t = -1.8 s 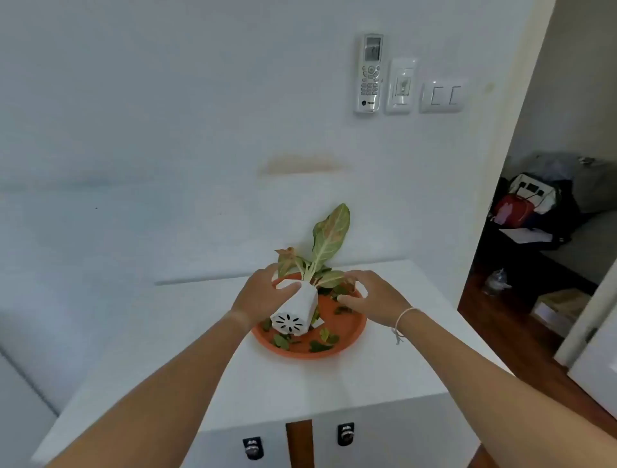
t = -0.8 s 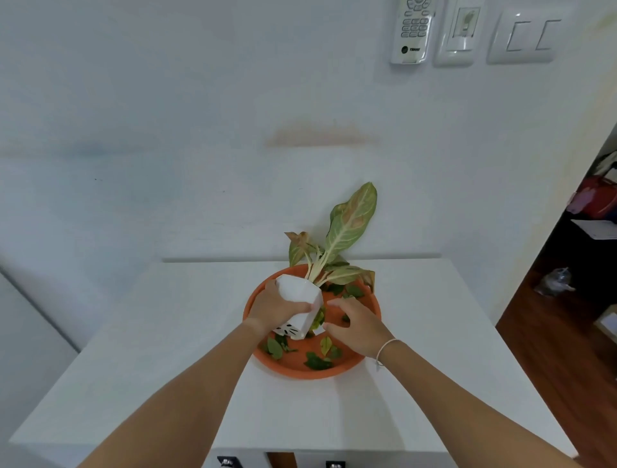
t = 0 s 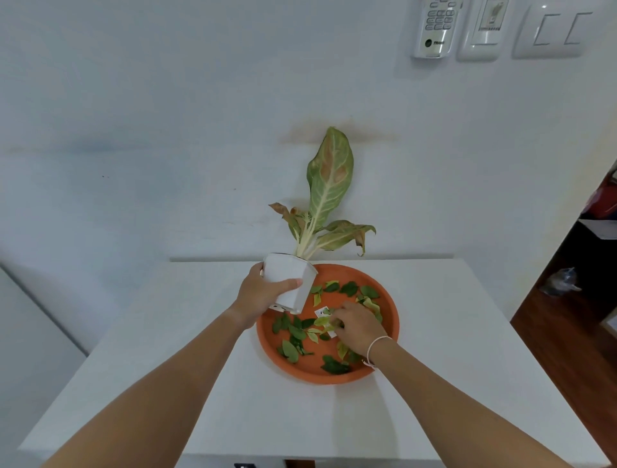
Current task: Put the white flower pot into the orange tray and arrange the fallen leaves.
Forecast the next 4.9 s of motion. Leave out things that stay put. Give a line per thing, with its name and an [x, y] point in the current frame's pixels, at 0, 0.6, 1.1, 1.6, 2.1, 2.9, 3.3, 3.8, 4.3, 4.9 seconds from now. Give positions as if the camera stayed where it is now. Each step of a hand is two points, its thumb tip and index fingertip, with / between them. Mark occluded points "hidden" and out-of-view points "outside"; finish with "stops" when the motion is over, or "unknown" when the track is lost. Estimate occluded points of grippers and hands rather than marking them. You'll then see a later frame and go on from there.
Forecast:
white flower pot with plant: [288, 281] [288, 274] [282, 269] [273, 270] [274, 275] [269, 271] [261, 271] [250, 271] [243, 272] [266, 273]
left hand: [300, 281]/[273, 264] [299, 274]/[273, 258] [290, 268]/[266, 253] [284, 271]/[251, 250] [285, 276]/[250, 252] [283, 275]/[243, 247] [274, 277]/[235, 248] [263, 275]/[223, 248] [257, 276]/[217, 250] [280, 277]/[242, 249]
right hand: [336, 324]/[331, 320] [364, 325]/[366, 334] [342, 317]/[331, 317] [331, 320]/[318, 303] [340, 321]/[336, 325] [365, 294]/[356, 297] [316, 309]/[308, 297] [297, 321]/[298, 328] [305, 281]/[300, 267] [325, 303]/[319, 296]

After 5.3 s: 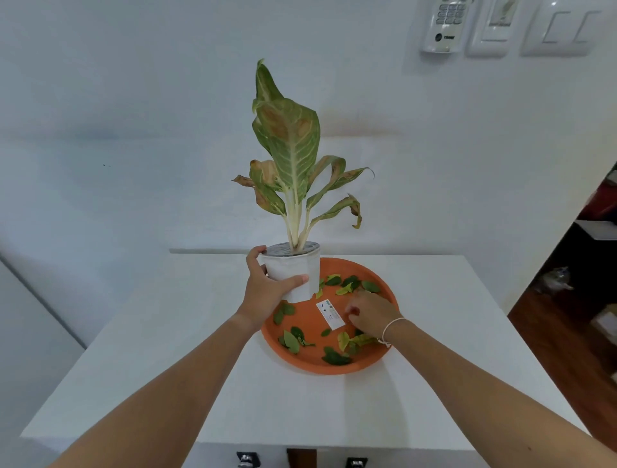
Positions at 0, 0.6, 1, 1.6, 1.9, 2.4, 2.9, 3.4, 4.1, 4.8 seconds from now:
white flower pot with plant: [292, 271] [297, 272] [298, 277] [322, 288] [325, 292] stops
left hand: [306, 277]/[270, 246] [310, 278]/[273, 247] [312, 284]/[275, 254] [334, 301]/[296, 259] [340, 313]/[316, 272] [333, 321]/[317, 278] [335, 319]/[319, 279] [324, 312]/[318, 285] [307, 326]/[303, 303] [297, 339]/[301, 344]
right hand: [351, 310]/[344, 313] [330, 335]/[319, 343] [357, 314]/[344, 315] [348, 297]/[337, 272] [350, 302]/[339, 281] [357, 308]/[345, 301] [352, 304]/[345, 293] [350, 301]/[339, 287] [343, 327]/[354, 310] [335, 353]/[340, 335]

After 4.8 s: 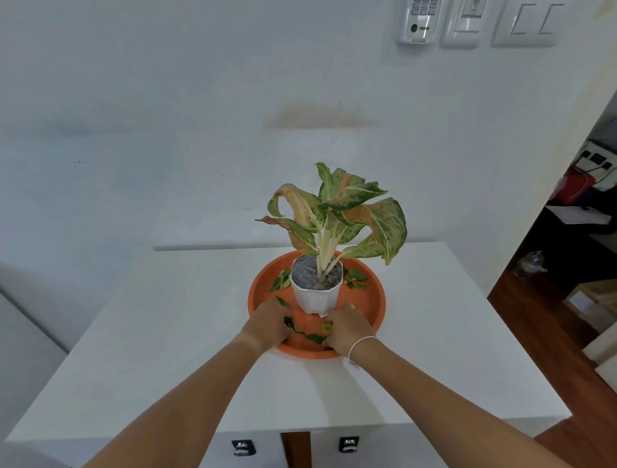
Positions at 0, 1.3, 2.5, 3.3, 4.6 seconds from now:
bunch of green fallen leaves: [288, 322] [286, 322] [285, 308] [289, 327] [276, 318]
bunch of yellow and green fallen leaves: [325, 332] [338, 332] [334, 332] [331, 338] [322, 327]
left hand: [286, 328]/[290, 333] [276, 317]/[289, 323] [273, 308]/[285, 297] [280, 320]/[299, 321] [272, 311]/[282, 309]
right hand: [324, 340]/[328, 323] [335, 315]/[331, 318] [327, 317]/[330, 321] [326, 330]/[328, 330] [331, 321]/[317, 324]

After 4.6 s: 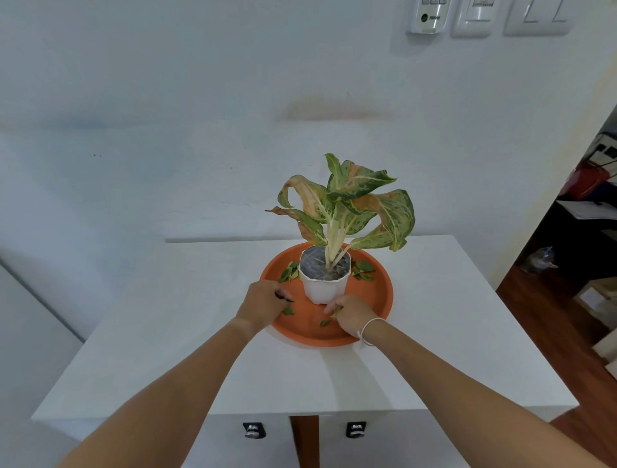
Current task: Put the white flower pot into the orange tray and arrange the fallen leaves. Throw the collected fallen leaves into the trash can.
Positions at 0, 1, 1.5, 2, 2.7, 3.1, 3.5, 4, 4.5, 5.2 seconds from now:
bunch of green fallen leaves: [286, 306] [288, 316] [294, 318] [346, 324] [542, 405] outside outside outside outside outside
bunch of yellow and green fallen leaves: [331, 317] [348, 306] [356, 310] [390, 319] [572, 432] outside outside outside stops
left hand: [281, 300]/[291, 298] [280, 308]/[288, 318] [286, 304]/[295, 315] [334, 317]/[345, 316] [588, 411]/[594, 409] outside outside outside outside outside
right hand: [339, 311]/[325, 314] [338, 315]/[328, 312] [339, 312]/[328, 311] [377, 311]/[367, 297] [615, 441]/[610, 422] outside outside outside outside outside

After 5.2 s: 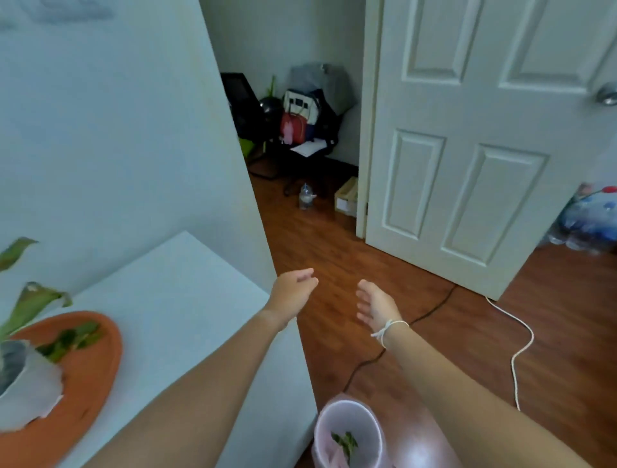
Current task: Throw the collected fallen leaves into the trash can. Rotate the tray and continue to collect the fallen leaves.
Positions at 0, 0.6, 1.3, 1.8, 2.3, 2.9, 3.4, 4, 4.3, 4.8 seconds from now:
white flower pot with plant: [21, 384] [21, 384] [21, 384] [19, 406] outside outside outside outside outside outside
round orange tray: [48, 388] [48, 388] [50, 393] [58, 412] [35, 406] [15, 408] [5, 413] [1, 417] [3, 415] outside
pile of small mixed green leaves: [73, 340] [73, 340] [73, 340] [96, 363] [85, 374] [58, 390] [51, 399] [51, 399] [51, 399] [25, 409]
left hand: [317, 276]/[315, 267] [54, 402]/[72, 379] outside outside outside outside outside outside outside outside
right hand: [360, 282]/[360, 286] [141, 328]/[146, 328] [107, 384]/[110, 374] [116, 364]/[108, 366] [100, 384]/[96, 391] [83, 390]/[74, 401] [82, 393]/[72, 404] [79, 392]/[75, 398] [84, 388]/[86, 387] [67, 419]/[50, 422]

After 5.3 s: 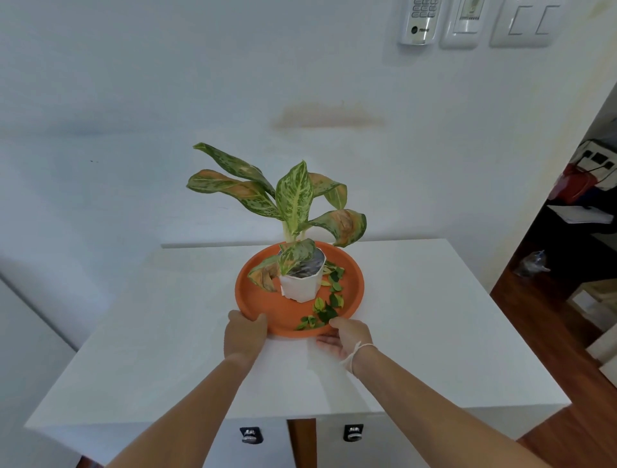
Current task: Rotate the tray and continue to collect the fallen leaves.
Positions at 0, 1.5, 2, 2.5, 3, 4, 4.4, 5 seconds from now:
white flower pot with plant: [302, 274] [315, 276] stops
round orange tray: [300, 289] [314, 292] stops
pile of small mixed green leaves: [326, 304] [327, 315] [317, 321] [318, 321] [322, 320] [323, 327] [317, 325] [315, 327]
left hand: [260, 316]/[251, 321] [292, 306]/[279, 297] [308, 319]/[303, 303] [308, 321]/[306, 312] [317, 332]/[303, 310] [303, 321]/[314, 326] [304, 311]/[308, 324] [299, 322]/[310, 326]
right hand: [329, 325]/[326, 324] [360, 318]/[365, 337] [335, 310]/[328, 300] [335, 309]/[333, 312] [336, 316]/[343, 299] [337, 316]/[331, 320] [326, 314]/[318, 311] [321, 323]/[314, 322]

